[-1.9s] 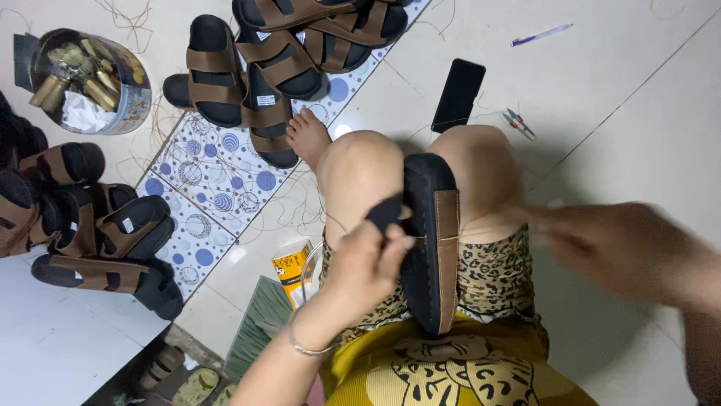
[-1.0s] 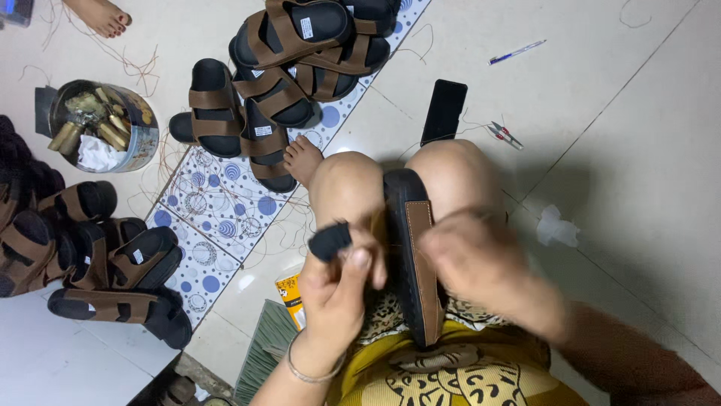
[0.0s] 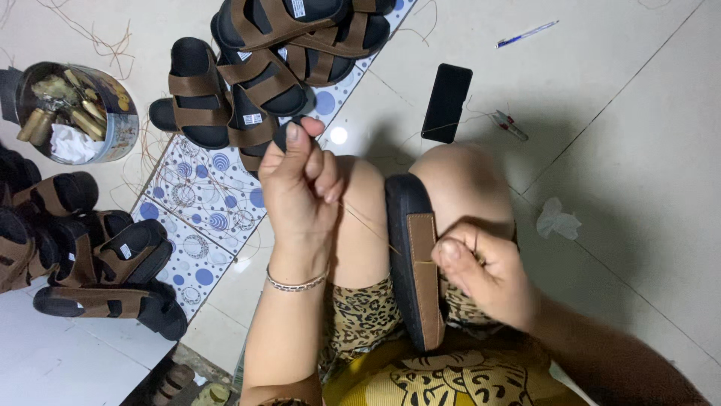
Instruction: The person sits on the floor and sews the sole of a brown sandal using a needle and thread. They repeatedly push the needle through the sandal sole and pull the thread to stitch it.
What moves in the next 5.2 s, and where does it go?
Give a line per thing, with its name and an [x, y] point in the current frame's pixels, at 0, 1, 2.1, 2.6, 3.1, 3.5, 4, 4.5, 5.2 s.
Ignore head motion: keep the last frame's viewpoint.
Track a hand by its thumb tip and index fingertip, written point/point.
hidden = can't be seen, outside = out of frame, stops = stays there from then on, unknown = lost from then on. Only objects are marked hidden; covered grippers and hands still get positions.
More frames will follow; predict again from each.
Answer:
sewing awl needle: [473, 250] [464, 255] [468, 254] [480, 261] [483, 267] [486, 273] [488, 278] [491, 241] [465, 246]
tan sewing thread: [377, 235] [396, 260] [407, 251] [389, 252] [395, 256] [399, 246] [421, 262] [386, 229] [395, 252]
left hand: [295, 127]/[321, 129] [410, 286]/[392, 217] [369, 260]/[364, 266] [437, 312]/[430, 328] [458, 335]/[422, 339] [366, 280]/[380, 249] [372, 247]/[404, 231] [289, 112]/[321, 117] [412, 287]/[386, 199]
right hand: [449, 246]/[441, 270] [488, 265]/[433, 251] [493, 269]/[441, 230] [456, 271]/[454, 274] [454, 280]/[447, 291] [437, 229]/[448, 254] [457, 281]/[458, 269] [460, 232]/[454, 262] [475, 263]/[437, 241]

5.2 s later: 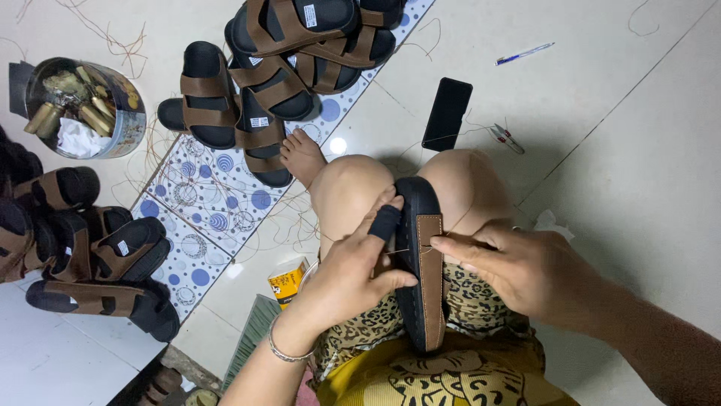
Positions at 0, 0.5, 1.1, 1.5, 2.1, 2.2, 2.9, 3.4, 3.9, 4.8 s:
sewing awl needle: [467, 246] [465, 243] [452, 242] [465, 243] [550, 308] [514, 269] [457, 226] [588, 168] [468, 258] [494, 240]
tan sewing thread: [400, 251] [400, 251] [400, 247] [391, 248] [423, 241] [423, 243] [439, 215] [450, 216] [422, 245] [380, 229]
left hand: [416, 282]/[394, 198] [423, 273]/[402, 205] [408, 296]/[409, 300] [399, 283]/[411, 266] [331, 244]/[309, 211] [359, 257]/[331, 217] [447, 254]/[412, 254] [445, 272]/[396, 224] [381, 159]/[384, 129] [312, 194]/[294, 175]
right hand: [477, 263]/[441, 239] [483, 261]/[439, 238] [452, 256]/[435, 214] [477, 264]/[445, 222] [510, 323]/[525, 336] [475, 303]/[487, 271] [473, 219]/[458, 199] [578, 153]/[567, 159] [459, 278]/[454, 270] [496, 247]/[466, 227]

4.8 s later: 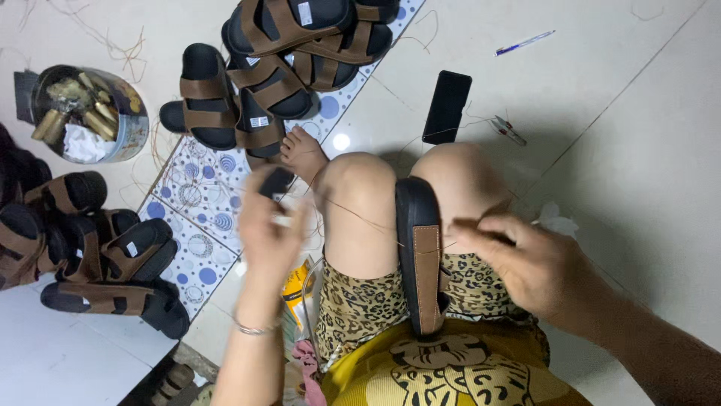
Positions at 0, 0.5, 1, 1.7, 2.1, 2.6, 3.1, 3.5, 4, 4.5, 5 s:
brown sandal with black sole: [420, 257] [420, 257] [420, 257] [428, 257] [430, 242] [426, 255] stops
sewing awl needle: [490, 238] [467, 249] [440, 239] [483, 241] [486, 245] [497, 264] [453, 273] [468, 273] [495, 273] [588, 172] [477, 239]
tan sewing thread: [377, 229] [397, 245] [397, 245] [416, 240] [398, 238] [449, 276] [415, 247] [448, 244] [418, 216] [403, 230] [400, 241]
left hand: [308, 196]/[290, 178] [417, 276]/[409, 192] [409, 269]/[389, 223] [395, 244]/[387, 251] [447, 271]/[445, 289] [431, 341]/[427, 333] [416, 325]/[419, 328] [410, 313]/[428, 312] [365, 103]/[383, 90] [259, 147]/[233, 162] [421, 273]/[405, 187]
right hand: [493, 244]/[462, 225] [494, 258]/[436, 245] [444, 253]/[435, 230] [545, 260]/[487, 226] [474, 247]/[468, 257] [456, 309]/[452, 252] [425, 265]/[420, 258] [602, 178]/[616, 147] [464, 273]/[446, 281] [567, 173]/[576, 128] [473, 257]/[445, 233]

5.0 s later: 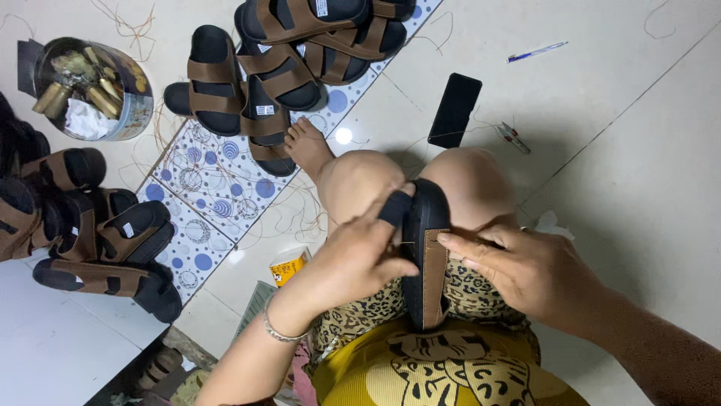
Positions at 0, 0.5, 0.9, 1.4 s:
sewing awl needle: [479, 242] [473, 242] [436, 230] [451, 237]
left hand: [423, 273]/[412, 187] [429, 266]/[409, 206] [427, 262]/[413, 190] [434, 266]/[413, 205]
right hand: [473, 260]/[448, 235] [490, 256]/[442, 231] [441, 241]/[439, 218] [469, 251]/[440, 211]

